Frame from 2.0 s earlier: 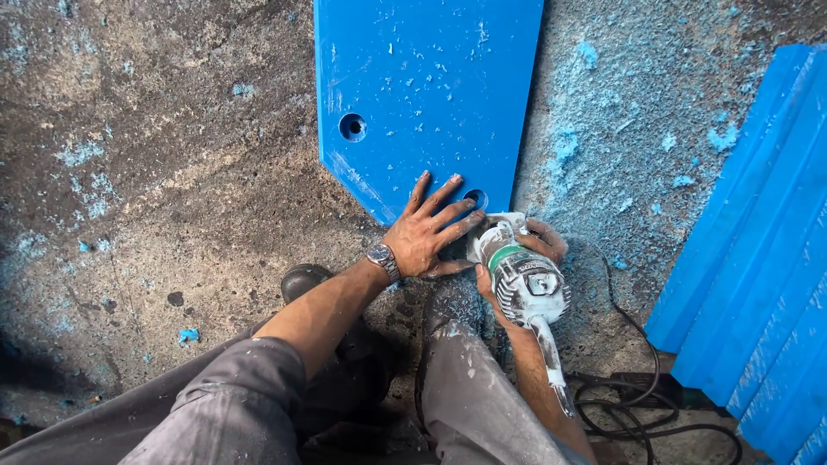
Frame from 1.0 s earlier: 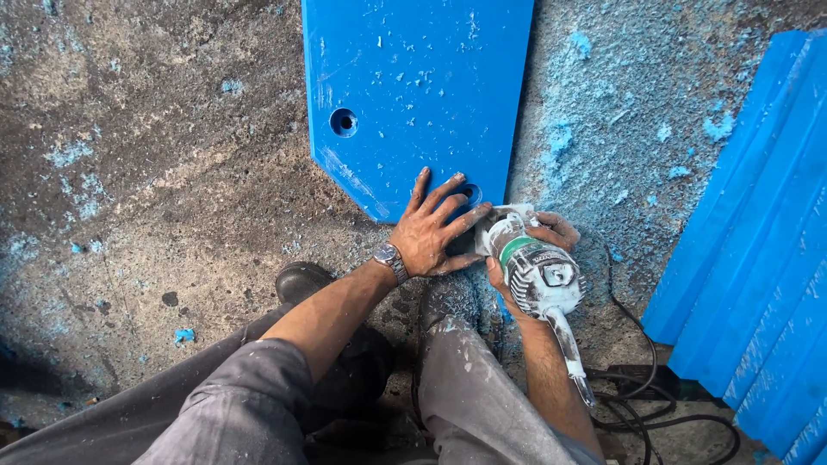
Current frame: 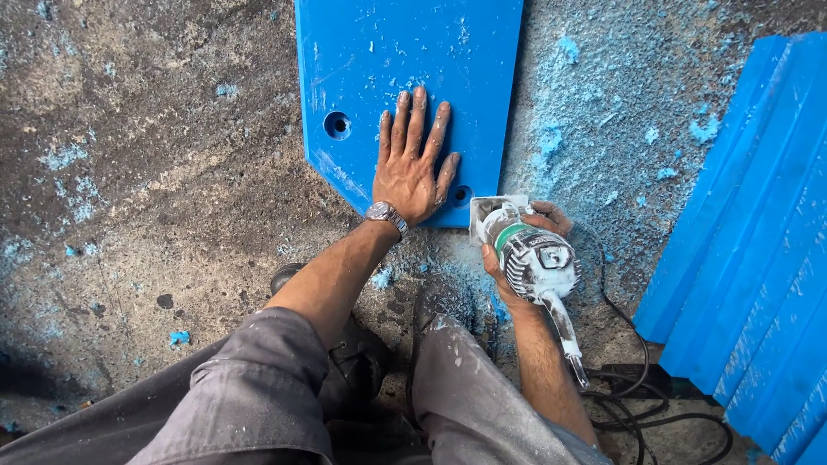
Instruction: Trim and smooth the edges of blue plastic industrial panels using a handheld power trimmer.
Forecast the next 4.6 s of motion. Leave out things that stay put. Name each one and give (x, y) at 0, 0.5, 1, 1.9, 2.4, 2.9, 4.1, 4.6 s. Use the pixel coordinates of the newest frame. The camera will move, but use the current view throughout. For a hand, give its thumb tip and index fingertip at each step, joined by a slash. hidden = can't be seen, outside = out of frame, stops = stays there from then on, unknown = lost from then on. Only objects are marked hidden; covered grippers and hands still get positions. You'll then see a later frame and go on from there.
handheld power trimmer: (529, 254) (530, 246) (533, 231) (536, 207) (539, 194) (541, 180) (548, 141) (549, 127)
right hand: (478, 249)/(525, 217) (480, 239)/(523, 209) (482, 227)/(525, 197) (487, 205)/(535, 171) (489, 194)/(543, 158) (492, 184)/(545, 143) (498, 150)/(528, 124) (500, 135)/(535, 105)

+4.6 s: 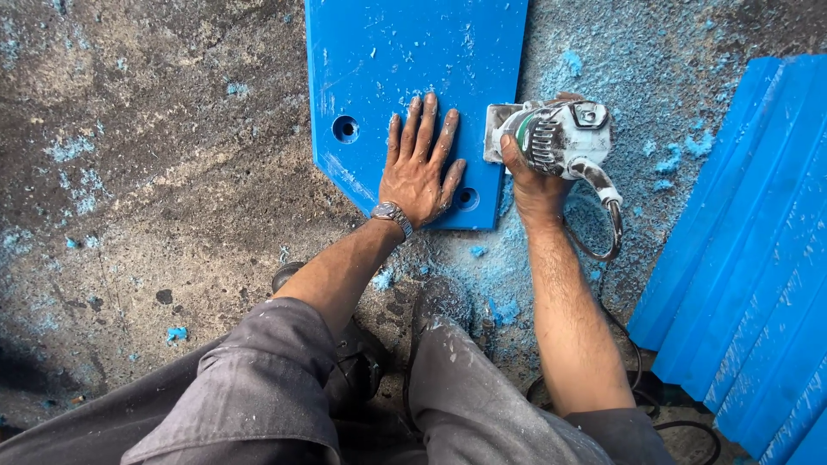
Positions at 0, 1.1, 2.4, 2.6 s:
handheld power trimmer: (553, 137) (561, 107) (570, 75) (564, 80)
left hand: (465, 162)/(455, 111) (467, 163)/(456, 111) (472, 167)/(460, 113) (474, 229)/(478, 192)
right hand: (505, 142)/(540, 115) (510, 117)/(552, 83) (515, 86)/(553, 58) (512, 96)/(551, 64)

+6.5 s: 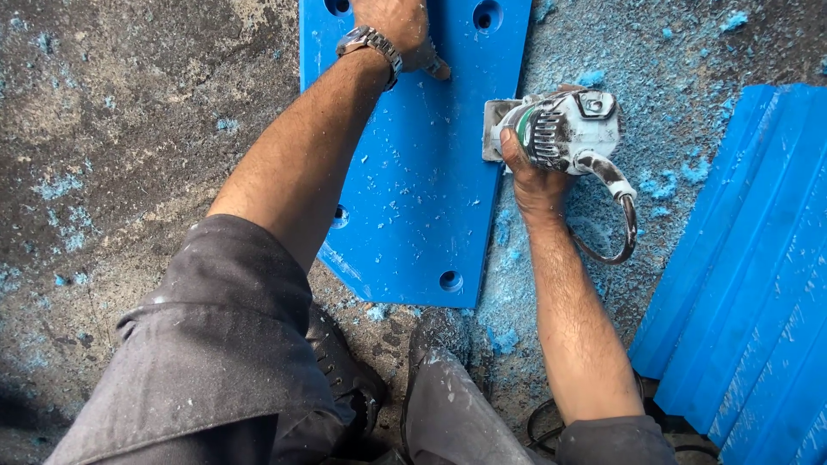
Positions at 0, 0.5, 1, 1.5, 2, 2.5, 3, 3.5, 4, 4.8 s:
handheld power trimmer: (557, 130) (557, 118) (565, 100) (560, 99) (537, 110) (545, 142) (529, 174) (533, 160) (543, 142) (546, 123)
blue plastic panel with four holes: (411, 139) (409, 146) (412, 142) (410, 154) (405, 146) (408, 160) (401, 166) (398, 174) (399, 172) (402, 178)
left hand: (443, 75)/(408, 12) (442, 81)/outside (442, 77)/outside (440, 95)/outside (376, 151)/(370, 98) (429, 81)/outside (425, 96)/outside (425, 113)/outside (426, 109)/outside (429, 113)/outside
right hand: (505, 139)/(548, 103) (505, 124)/(545, 91) (510, 109)/(536, 86) (507, 106)/(535, 79) (499, 132)/(526, 94) (495, 145)/(552, 100) (484, 171)/(544, 138) (487, 159)/(539, 125) (495, 149)/(531, 119) (498, 128)/(542, 95)

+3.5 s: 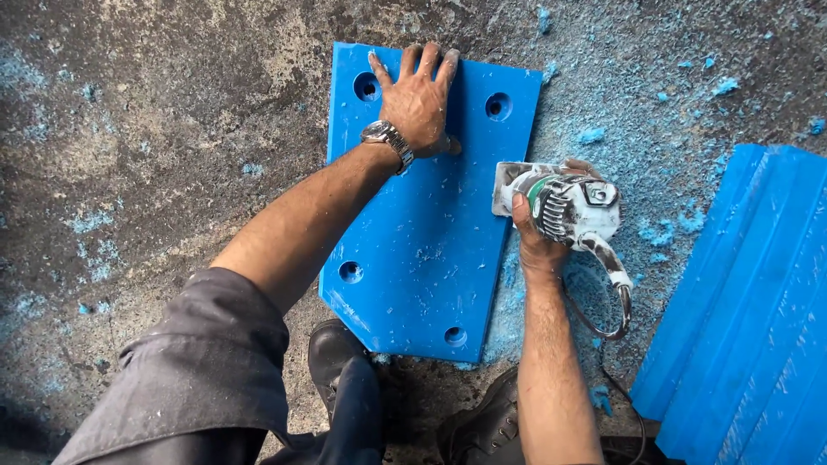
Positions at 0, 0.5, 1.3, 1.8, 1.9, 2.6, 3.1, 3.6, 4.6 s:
handheld power trimmer: (561, 203) (569, 185) (573, 168) (563, 155) (565, 156) (571, 131) (573, 118) (574, 100) (571, 73)
right hand: (516, 200)/(567, 169) (522, 190)/(557, 162) (526, 171)/(569, 141) (514, 161)/(560, 129) (514, 158)/(559, 125) (519, 138)/(574, 100) (521, 126)/(566, 88) (520, 109)/(555, 77) (516, 87)/(545, 61)

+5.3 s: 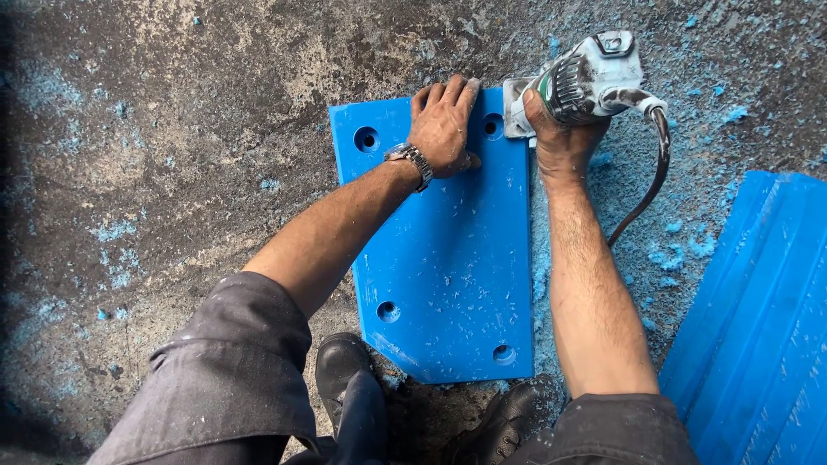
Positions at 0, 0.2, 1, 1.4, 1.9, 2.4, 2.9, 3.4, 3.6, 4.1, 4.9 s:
handheld power trimmer: (579, 85) (578, 77) (577, 62) (578, 57) (579, 54) (598, 53) (757, 238) (706, 269) (613, 281) (550, 328) (527, 318)
blue plastic panel with four holes: (437, 239) (437, 239) (437, 239) (438, 239) (441, 241) (439, 244) (451, 237) (413, 163) (371, 159) (384, 164) (383, 166)
left hand: (472, 170)/(473, 79) (472, 169)/(473, 79) (471, 170)/(472, 81) (473, 169)/(472, 80) (473, 170)/(473, 82) (477, 175)/(473, 96) (548, 178)/(530, 132) (523, 220)/(541, 195) (473, 251)/(484, 235) (451, 282)/(475, 248) (475, 315)/(488, 260)
right hand: (525, 98)/(551, 80) (527, 95)/(564, 67) (524, 82)/(562, 53) (524, 79)/(561, 50) (525, 73)/(559, 46) (545, 71)/(584, 44) (709, 210)/(777, 201) (655, 256)/(741, 239) (575, 277)/(639, 253) (509, 325)/(559, 299) (484, 309)/(533, 286)

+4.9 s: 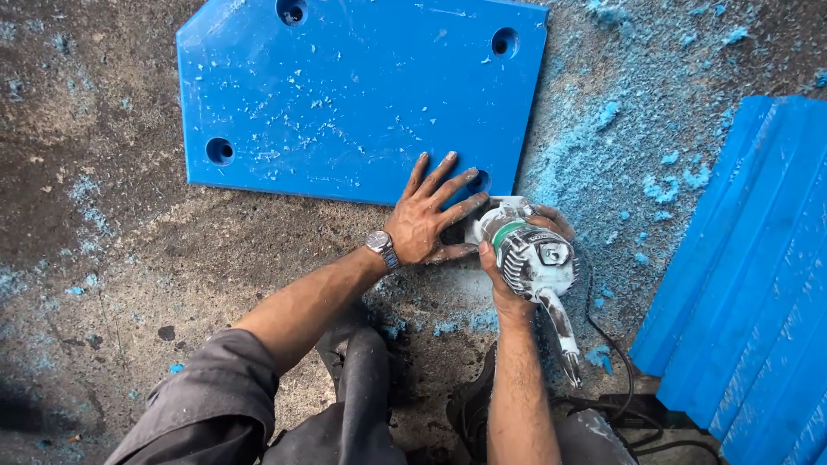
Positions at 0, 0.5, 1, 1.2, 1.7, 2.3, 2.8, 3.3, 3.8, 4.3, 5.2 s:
handheld power trimmer: (526, 253) (527, 254) (536, 253) (537, 253) (543, 249) (547, 244) (552, 233) (553, 224) (554, 211) (560, 197) (572, 168)
left hand: (473, 254)/(484, 195) (476, 255)/(488, 196) (481, 257)/(494, 199) (483, 253)/(494, 198) (488, 249)/(499, 195) (464, 98)/outside (462, 96)/outside (447, 70)/outside (458, 82)/outside (459, 81)/outside (467, 91)/outside
right hand: (480, 247)/(531, 219) (484, 246)/(531, 217) (492, 247)/(541, 219) (492, 244)/(544, 216) (497, 241)/(546, 213) (498, 235)/(550, 207) (502, 225)/(550, 198) (505, 219)/(558, 191) (507, 210)/(552, 182) (510, 197)/(561, 166) (519, 170)/(570, 138)

